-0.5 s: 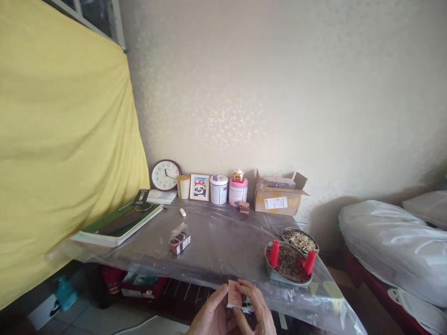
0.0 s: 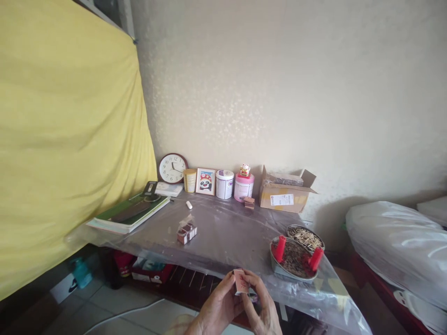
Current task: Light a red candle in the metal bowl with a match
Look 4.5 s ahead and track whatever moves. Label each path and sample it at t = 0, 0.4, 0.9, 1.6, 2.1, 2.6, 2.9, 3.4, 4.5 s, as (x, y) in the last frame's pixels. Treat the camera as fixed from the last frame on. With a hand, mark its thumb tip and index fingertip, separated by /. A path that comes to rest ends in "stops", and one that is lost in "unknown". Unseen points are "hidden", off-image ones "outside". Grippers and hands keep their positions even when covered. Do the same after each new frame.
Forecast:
small brown matchbox: (240, 282) (243, 283) (240, 295) (237, 306) (235, 304) (235, 305) (236, 306) (235, 301) (232, 293)
left hand: (233, 276)/(242, 273) (236, 279)/(244, 272) (235, 280)/(245, 280) (238, 291)/(247, 294) (235, 290)/(245, 282) (235, 291)/(247, 284) (234, 291)/(247, 283) (233, 287)/(245, 280) (229, 274)/(237, 281)
right hand: (245, 293)/(242, 279) (247, 293)/(245, 273) (253, 286)/(248, 284) (249, 298)/(248, 306) (253, 298)/(251, 304) (249, 294)/(247, 299) (250, 290)/(249, 297) (254, 286)/(253, 291) (231, 309)/(237, 283)

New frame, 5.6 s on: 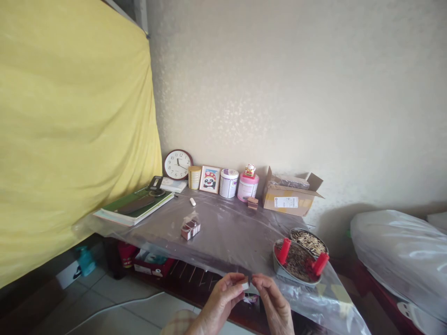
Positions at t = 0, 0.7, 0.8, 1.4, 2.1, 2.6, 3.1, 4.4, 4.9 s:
small brown matchbox: (242, 285) (243, 284) (244, 284) (243, 283) (243, 285) (254, 274) (227, 280) (222, 279) (221, 280)
wooden matchstick: (250, 281) (252, 282) (252, 282) (251, 282) (254, 285) (262, 269) (294, 271) (302, 253) (298, 239)
left hand: (241, 284)/(242, 277) (242, 286)/(243, 278) (242, 286)/(243, 277) (241, 286)/(243, 280) (242, 282)/(243, 281) (252, 275)/(253, 273) (226, 280)/(227, 279) (212, 279)/(217, 278) (211, 277)/(216, 277)
right hand: (258, 288)/(255, 283) (257, 288)/(254, 285) (257, 289)/(255, 285) (258, 289)/(255, 285) (261, 289)/(259, 287) (274, 287)/(267, 279) (301, 283)/(300, 281) (310, 261)/(306, 258) (306, 245)/(305, 243)

